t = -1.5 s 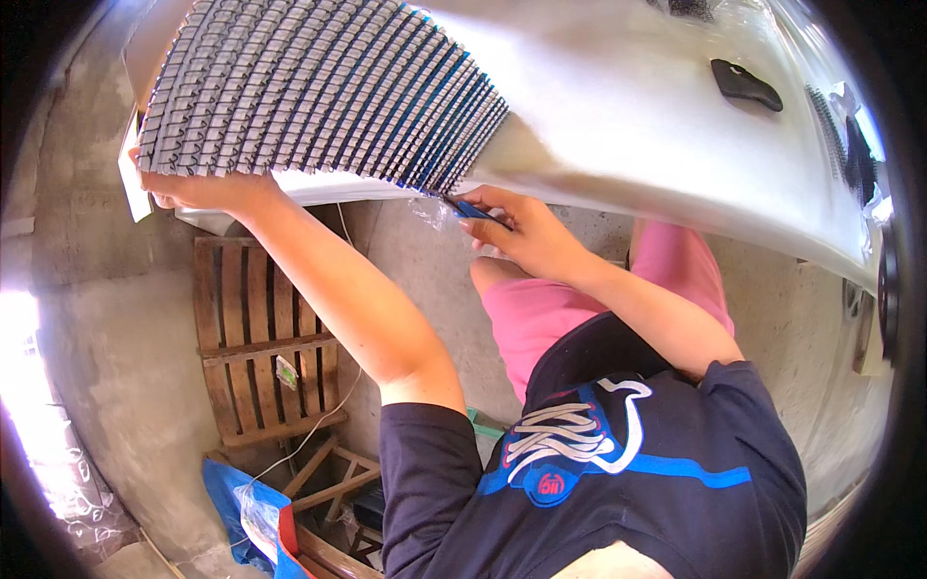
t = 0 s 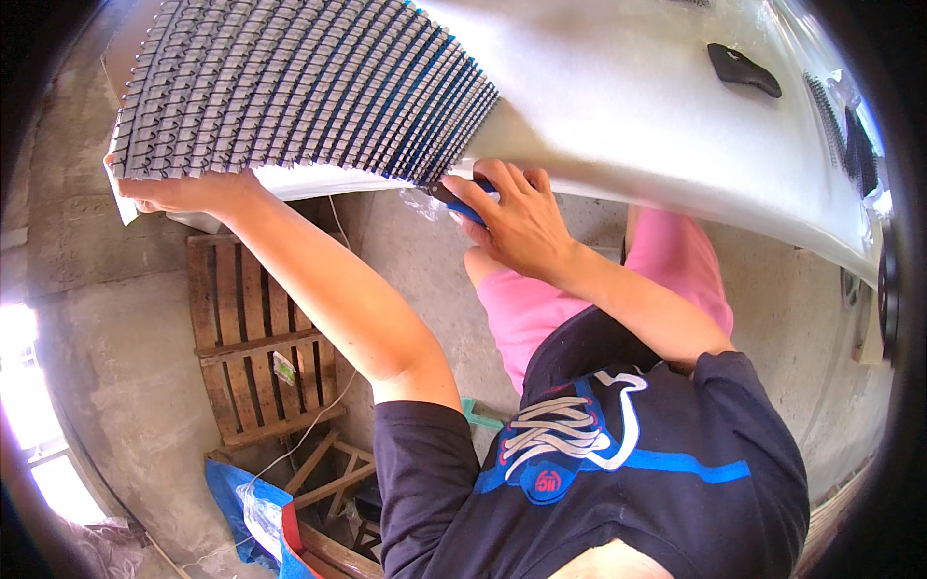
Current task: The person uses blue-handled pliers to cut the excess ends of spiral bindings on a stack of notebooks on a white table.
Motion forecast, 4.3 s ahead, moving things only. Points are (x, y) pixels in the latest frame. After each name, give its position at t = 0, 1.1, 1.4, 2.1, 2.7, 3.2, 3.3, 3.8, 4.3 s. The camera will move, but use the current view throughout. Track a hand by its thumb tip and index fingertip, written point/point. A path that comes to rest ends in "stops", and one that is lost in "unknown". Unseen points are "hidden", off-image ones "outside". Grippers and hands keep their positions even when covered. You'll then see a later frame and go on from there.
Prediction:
blue-handled pliers: (458, 201) (539, 186) (679, 85) stops
stack of blue spiral notebooks: (290, 90) (295, 96) (297, 73) (337, 59) (446, 5) (450, 3) (451, 2) (455, 10) (430, 4)
left hand: (127, 162)/(120, 136) (116, 159)/(131, 92) (95, 266)/(71, 153) (344, 117)/(381, 104) (421, 153)/(432, 148) (432, 172)/(362, 144) (431, 165)/(394, 140) (469, 175)/(437, 174) (358, 219)/(338, 176)
right hand: (464, 219)/(452, 183) (539, 201)/(530, 155) (666, 94)/(674, 62) (452, 85)/(469, 91) outside (574, 54)/(523, 50) (546, 62)/(512, 55) (523, 29)/(482, 44) outside

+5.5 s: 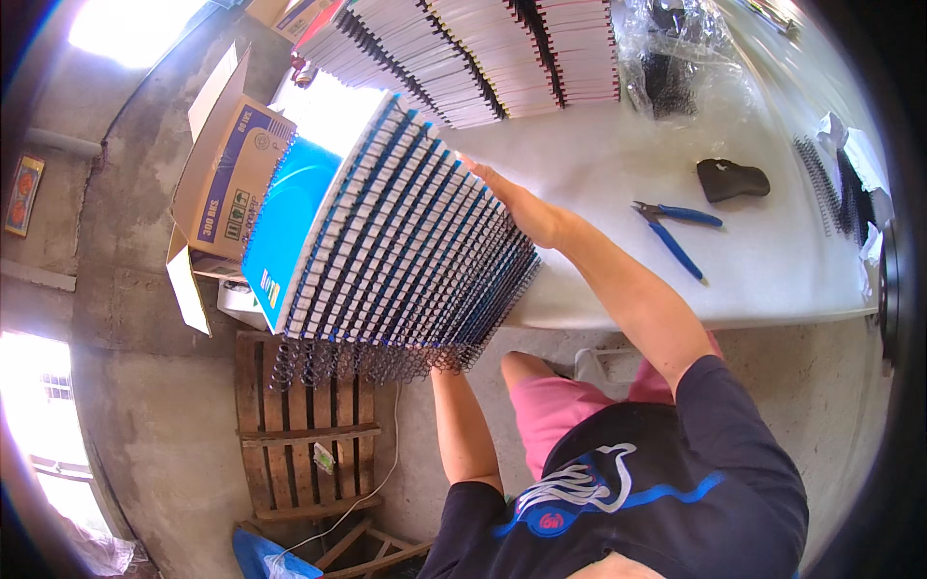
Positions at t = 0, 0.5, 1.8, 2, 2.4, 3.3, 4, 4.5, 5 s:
blue-handled pliers: (668, 229) (668, 229) (668, 229) (668, 229) (668, 229) (668, 229) (668, 229) (613, 278) (511, 353)
stack of blue spiral notebooks: (391, 239) (391, 224) (386, 209) (387, 203) (389, 209) (448, 187) (405, 321) stops
left hand: (394, 292)/(419, 260) (354, 277)/(379, 247) (360, 243)/(383, 235) (363, 233)/(385, 226) (372, 299)/(389, 286) (499, 323)/(482, 316) (483, 336)/(470, 318) (474, 335)/(472, 325) (474, 332)/(474, 323)
right hand: (464, 158)/(435, 168) (488, 183)/(471, 127) (472, 351)/(460, 359) (488, 353)/(463, 359) (673, 239)/(682, 170) (494, 144)/(481, 148) (563, 155)/(550, 132) (617, 294)/(606, 253) (534, 351)/(518, 320)

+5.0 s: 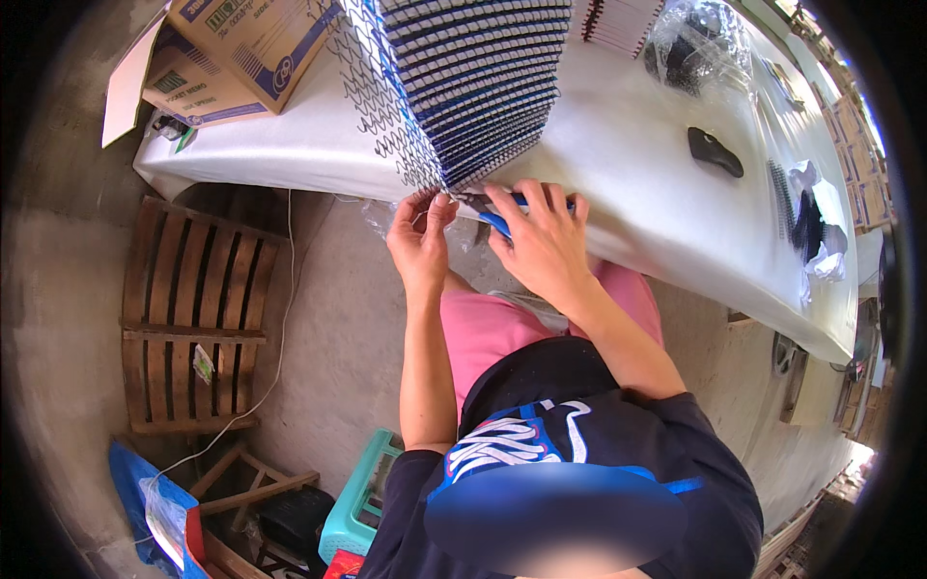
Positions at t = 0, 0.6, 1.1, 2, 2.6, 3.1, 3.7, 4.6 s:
blue-handled pliers: (492, 211) (489, 209) (488, 207) (486, 214) (488, 230) (486, 213) (483, 213) (492, 222)
left hand: (438, 196)/(436, 190) (439, 195)/(437, 191) (442, 198)/(436, 190) (442, 203)/(437, 195) (440, 204)/(435, 195) (442, 207)/(436, 196) (443, 206)/(437, 196) (425, 220)/(431, 210)
right hand: (498, 232)/(494, 191) (494, 230)/(496, 192) (505, 227)/(504, 199) (489, 232)/(501, 203) (478, 244)/(494, 219) (484, 232)/(498, 195) (481, 231)/(489, 200) (480, 233)/(489, 216)

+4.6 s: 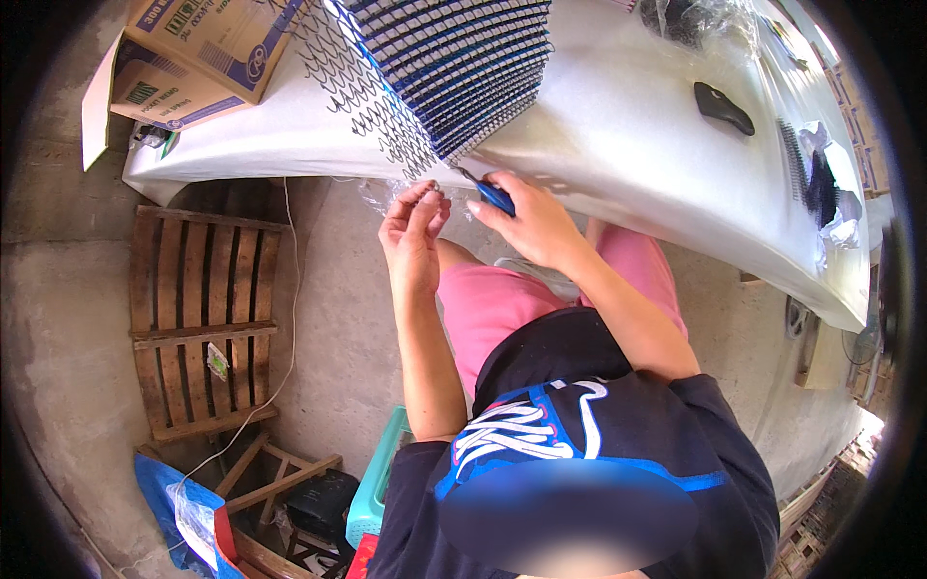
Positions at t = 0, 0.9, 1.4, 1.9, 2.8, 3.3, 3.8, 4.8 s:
blue-handled pliers: (491, 193) (477, 180) (477, 176) (479, 184) (475, 175) (472, 175) (478, 173) (491, 172)
left hand: (420, 195)/(426, 184) (418, 156)/(423, 159) (417, 158)/(421, 160) (416, 158)/(420, 156) (413, 160)/(417, 159) (414, 163)/(416, 158) (409, 165)/(411, 165) (368, 180)/(382, 192)
right hand: (480, 204)/(488, 185) (483, 199)/(487, 164) (481, 200)/(483, 157) (468, 199)/(470, 182) (475, 192)/(479, 150) (475, 191)/(475, 152) (484, 191)/(479, 142) (488, 189)/(498, 147)

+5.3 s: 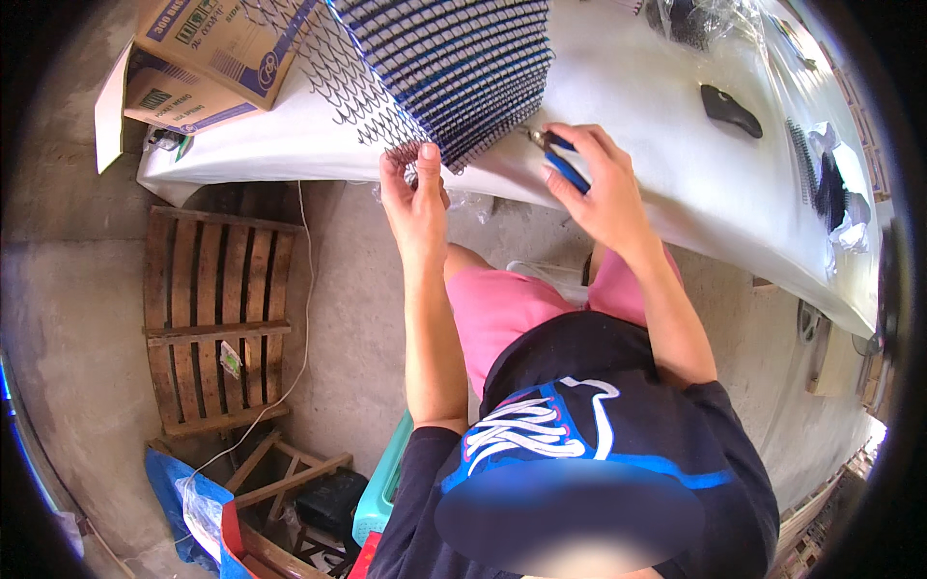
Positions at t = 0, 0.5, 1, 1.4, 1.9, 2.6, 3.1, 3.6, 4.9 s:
blue-handled pliers: (561, 156) (489, 171) (489, 171) (487, 172) (485, 175) (483, 213) (483, 172) (478, 173) (479, 180)
right hand: (544, 171)/(549, 131) (495, 190)/(488, 138) (493, 189)/(488, 144) (488, 189)/(489, 152) (495, 193)/(490, 151) (469, 198)/(464, 207) (486, 190)/(489, 144) (482, 188)/(480, 149) (467, 196)/(476, 171)

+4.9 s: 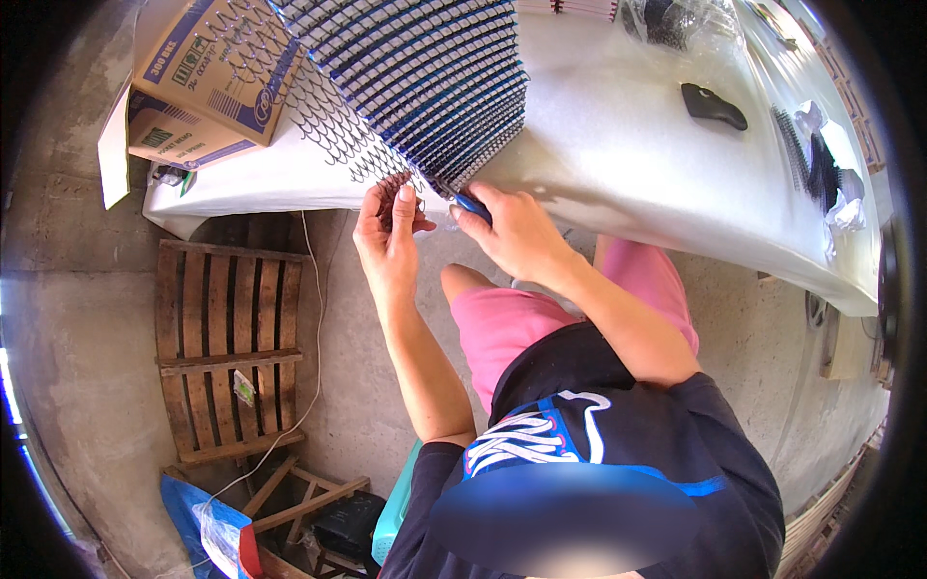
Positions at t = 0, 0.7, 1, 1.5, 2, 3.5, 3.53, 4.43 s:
blue-handled pliers: (469, 204) (461, 195) (463, 195) (464, 184) (459, 188) (451, 172) stops
bunch of black spiral offcuts: (387, 214) (386, 214) (386, 216) (403, 211) (407, 210) (372, 213) (372, 212) (389, 205)
left hand: (402, 185)/(408, 180) (403, 188)/(405, 179) (403, 189)/(405, 179) (357, 207)/(387, 186) (386, 175)/(391, 165) (388, 177)/(384, 162) (388, 178)/(385, 163) (352, 183)/(368, 158)
right hand: (459, 221)/(467, 195) (459, 213)/(470, 177) (470, 209)/(469, 174) (473, 204)/(468, 157) (481, 208)/(465, 165) (467, 185)/(462, 147) stops

